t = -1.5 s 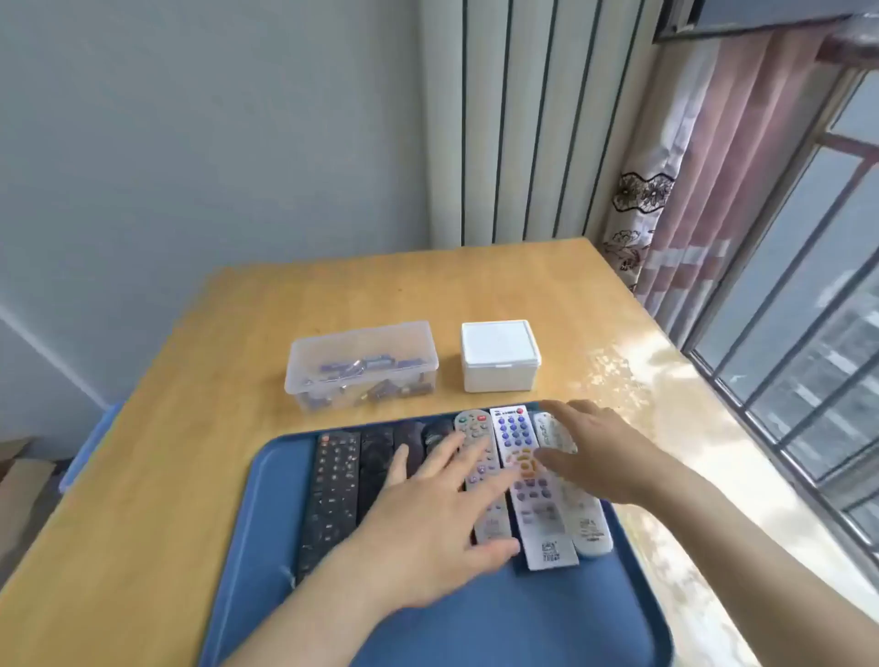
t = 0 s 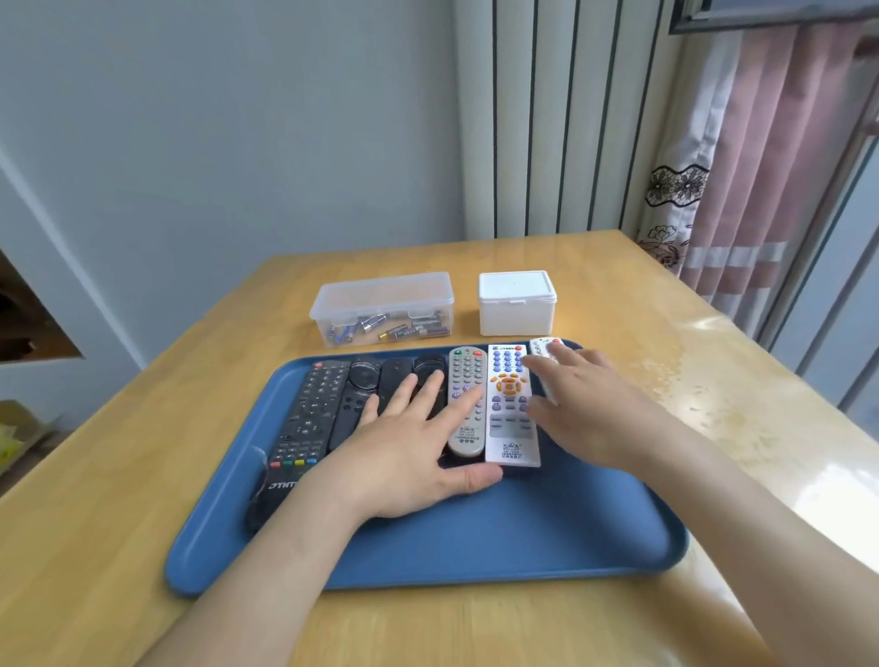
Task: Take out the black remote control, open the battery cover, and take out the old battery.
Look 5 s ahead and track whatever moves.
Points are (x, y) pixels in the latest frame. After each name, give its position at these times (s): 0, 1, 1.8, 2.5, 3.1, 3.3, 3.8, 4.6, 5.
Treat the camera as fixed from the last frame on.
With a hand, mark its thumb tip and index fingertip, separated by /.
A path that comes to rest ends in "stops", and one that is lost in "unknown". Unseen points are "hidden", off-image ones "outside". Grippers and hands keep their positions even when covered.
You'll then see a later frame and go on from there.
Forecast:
black remote with gray button face: (467, 400) (532, 336) (460, 385) (498, 377) (494, 391) (499, 383) (520, 351) (572, 341) (509, 367)
black battery cover with label: hidden (512, 357) (510, 380) (507, 403) (506, 431) (505, 431) (483, 401) (570, 511) (570, 511)
old purple batteries: hidden hidden hidden hidden hidden hidden (514, 384) (579, 363) (525, 391)
left hand: (496, 470)/(483, 381) (485, 369)/(498, 399) (449, 473)/(431, 396) (478, 331)/(493, 358) (493, 358)/(494, 366) (499, 358)/(478, 314) (525, 413)/(489, 375) (552, 464)/(541, 467) (518, 413)/(507, 379)
right hand: (515, 394)/(521, 365) (527, 311)/(507, 322) (453, 407)/(488, 404) (483, 362)/(448, 383) (488, 388)/(449, 398) (498, 392)/(468, 398) (508, 362)/(476, 359) (564, 330)/(544, 331) (525, 386)/(481, 378)

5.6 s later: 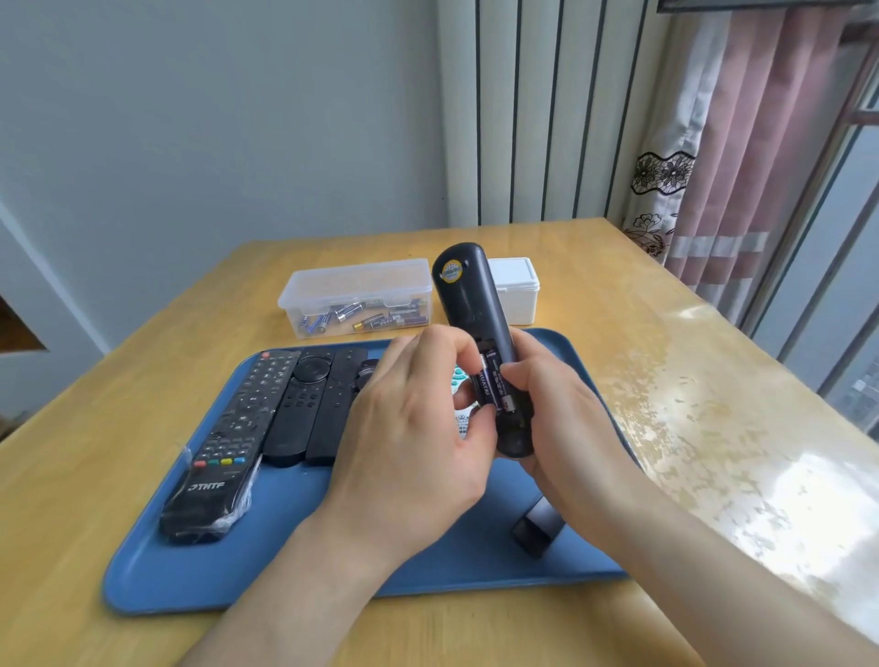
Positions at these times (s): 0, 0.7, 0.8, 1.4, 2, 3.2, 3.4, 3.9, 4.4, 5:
black remote with gray button face: (483, 349) (491, 348) (481, 384) (487, 431) (496, 462) (463, 393) (500, 360) (489, 342) (508, 343) (483, 342)
old purple batteries: (494, 384) (495, 351) (489, 340) (485, 379) (487, 412) (434, 362) (466, 368) (501, 380) (508, 396) (481, 370)
left hand: (479, 406)/(470, 367) (480, 373)/(478, 337) (501, 364)/(494, 338) (484, 386)/(481, 346) (472, 373)/(482, 348) (412, 322)/(405, 324) (445, 369)/(424, 371) (523, 405)/(481, 402) (527, 422)/(492, 405) (503, 371)/(482, 386)
right hand: (502, 377)/(452, 363) (494, 366)/(486, 346) (491, 340)/(486, 333) (496, 315)/(474, 363) (476, 337)/(464, 393) (472, 388)/(463, 363) (523, 318)/(532, 293) (489, 364)/(467, 362) (506, 375)/(494, 377) (484, 378)/(467, 371)

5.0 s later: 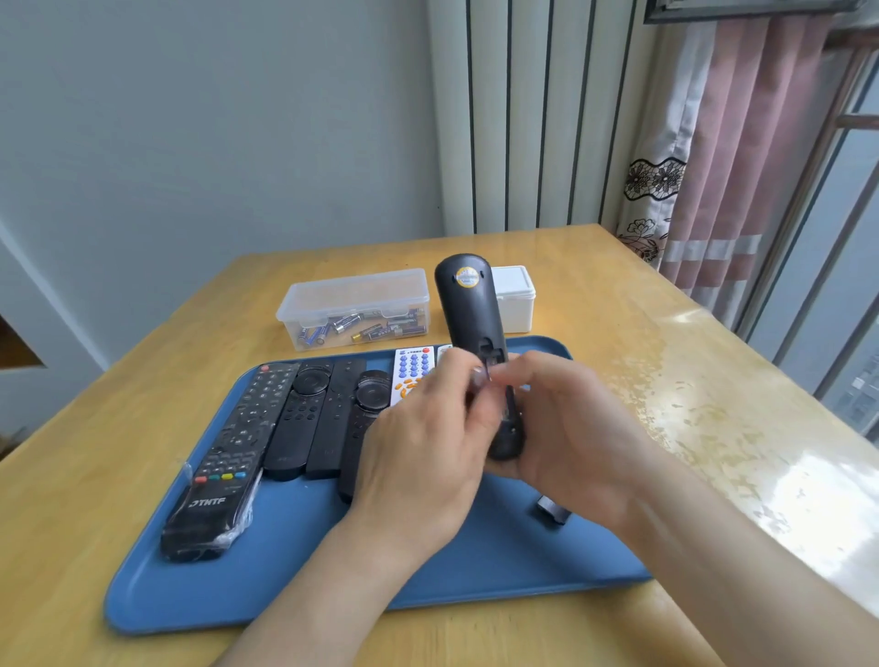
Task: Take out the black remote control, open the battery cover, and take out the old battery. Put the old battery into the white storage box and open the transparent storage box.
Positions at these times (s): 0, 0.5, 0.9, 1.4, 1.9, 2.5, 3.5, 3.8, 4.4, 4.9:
black remote with gray button face: (481, 352) (546, 364) (524, 407) stops
old purple batteries: (479, 380) hidden hidden hidden hidden hidden (494, 303) stops
white lidded storage box: (514, 298) (514, 298) (514, 298) (514, 298) (499, 289) (489, 297) (483, 290) stops
transparent lidded storage box: (354, 309) (354, 309) (354, 309) (354, 309) (354, 309) (354, 309) (350, 302) (343, 299) (351, 290) (361, 306)
left hand: (501, 380)/(480, 396) (460, 413)/(519, 407) (557, 442)/(545, 439) (468, 273)/(489, 280) (456, 333)/(456, 313) (457, 232)/(460, 214) (316, 336)/(323, 305) (304, 319)/(303, 308) (307, 220)/(304, 210) (343, 287)/(337, 284)
right hand: (482, 388)/(465, 382) (560, 372)/(568, 397) (558, 374)/(555, 379) (538, 317)/(525, 304) (493, 322)/(507, 248) (490, 330)/(506, 257) (399, 313)/(390, 292) (414, 319)/(401, 309) (390, 293)/(381, 259) (404, 286)/(413, 304)

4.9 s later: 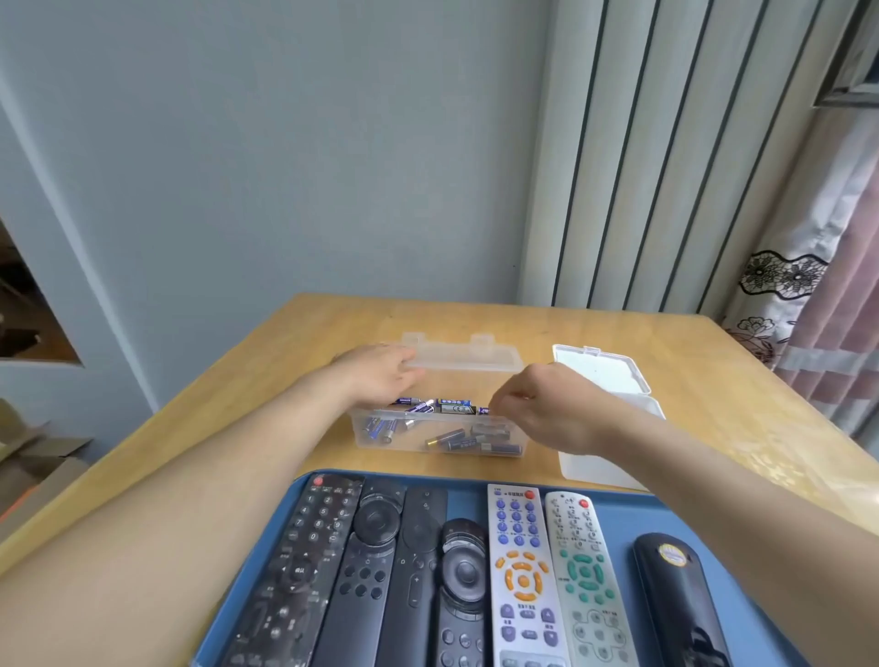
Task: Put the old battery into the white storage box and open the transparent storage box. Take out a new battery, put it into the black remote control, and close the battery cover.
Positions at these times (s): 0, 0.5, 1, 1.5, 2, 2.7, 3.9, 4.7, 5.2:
black remote with gray button face: (683, 605) (683, 605) (683, 605) (683, 605) outside (771, 620) (724, 588) (676, 595) (699, 596)
new metallic battery: hidden (468, 407) (464, 348) (575, 444) (617, 502) (691, 606) outside (669, 626) (710, 640)
new metallic battery: hidden hidden (490, 351) (587, 485) (595, 527) (608, 596) hidden hidden (615, 615)
left hand: (418, 371)/(408, 359) (461, 408)/(463, 405) (470, 349)/(467, 353) (586, 443)/(594, 453) (675, 608)/(663, 608) (687, 615)/(689, 611) outside (668, 655)/(650, 625) (623, 566)/(665, 574)
right hand: (504, 395)/(506, 413) (492, 402)/(486, 408) (497, 362)/(496, 373) (597, 485)/(611, 505) (663, 634)/(731, 622) (778, 537)/(717, 542) (750, 532)/(689, 520) (667, 617)/(637, 546) (690, 588)/(654, 526)

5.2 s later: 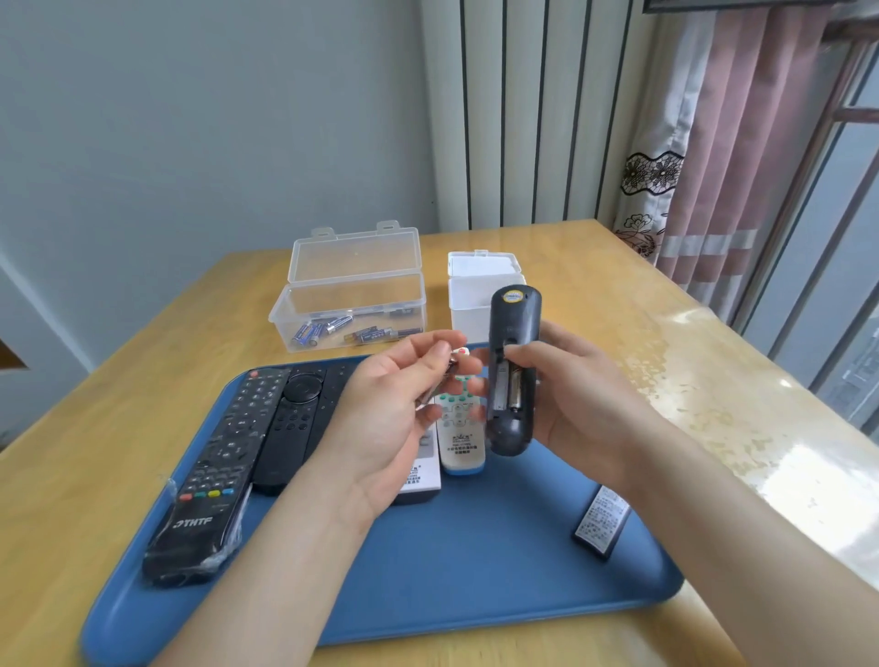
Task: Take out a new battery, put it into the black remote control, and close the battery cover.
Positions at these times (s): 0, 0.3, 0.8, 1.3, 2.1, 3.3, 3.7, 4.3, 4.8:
black remote with gray button face: (512, 369) (501, 370) (486, 361) (485, 362) (490, 355) (542, 342) (549, 356) (553, 329) (517, 352)
black battery cover with label: (602, 521) (602, 521) (602, 521) (602, 521) (602, 521) (602, 521) (606, 498) (511, 390) (491, 364)
new metallic battery: (515, 389) (509, 395) (499, 388) (499, 389) (500, 387) (549, 363) (554, 358) (562, 348) (526, 370)
new metallic battery: (442, 375) (426, 374) (469, 354) (481, 383) (462, 367) (537, 355) (540, 351) (546, 345) (512, 369)
left hand: (448, 348)/(467, 342) (426, 356)/(453, 338) (479, 353)/(472, 339) (489, 379)/(489, 352) (478, 379)/(470, 346) (521, 404)/(535, 380) (622, 502)/(593, 480) (526, 382)/(519, 364) (501, 356)/(483, 316)
right hand: (498, 359)/(481, 331) (478, 369)/(465, 333) (476, 334)/(468, 300) (483, 334)/(446, 338) (488, 331)/(454, 332) (529, 360)/(509, 330) (540, 368)/(522, 337) (502, 346)/(508, 326) (524, 313)/(478, 334)

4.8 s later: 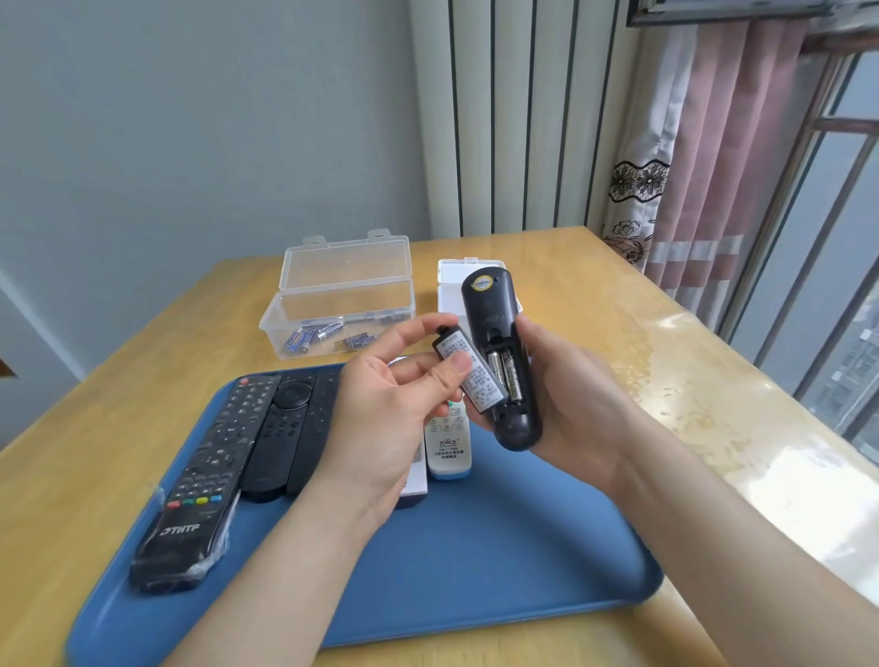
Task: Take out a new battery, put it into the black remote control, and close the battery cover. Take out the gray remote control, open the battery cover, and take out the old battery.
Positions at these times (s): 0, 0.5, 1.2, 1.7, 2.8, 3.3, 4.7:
black remote with gray button face: (501, 358) (487, 363) (500, 342) (493, 319) (526, 383) (546, 384) (546, 384)
black battery cover with label: (470, 370) (487, 385) (505, 369) hidden hidden hidden hidden
white remote with teal buttons and blue back: (446, 435) (446, 435) (446, 435) hidden (444, 398) (432, 392) (390, 470)
gray remote with orange and blue buttons: (415, 479) (415, 479) (415, 479) (415, 479) (415, 479) (415, 479) (404, 339)
left hand: (483, 361)/(467, 323) (494, 374)/(496, 327) (499, 382)/(513, 340) (501, 382)/(516, 356) (509, 457)/(457, 400) (443, 386)/(438, 354) (397, 338)/(422, 328)
right hand: (508, 319)/(464, 340) (496, 329)/(448, 344) (512, 307)/(460, 327) (484, 328)/(469, 305) (516, 371)/(513, 372) (461, 394)/(460, 375) (440, 364)/(400, 353)

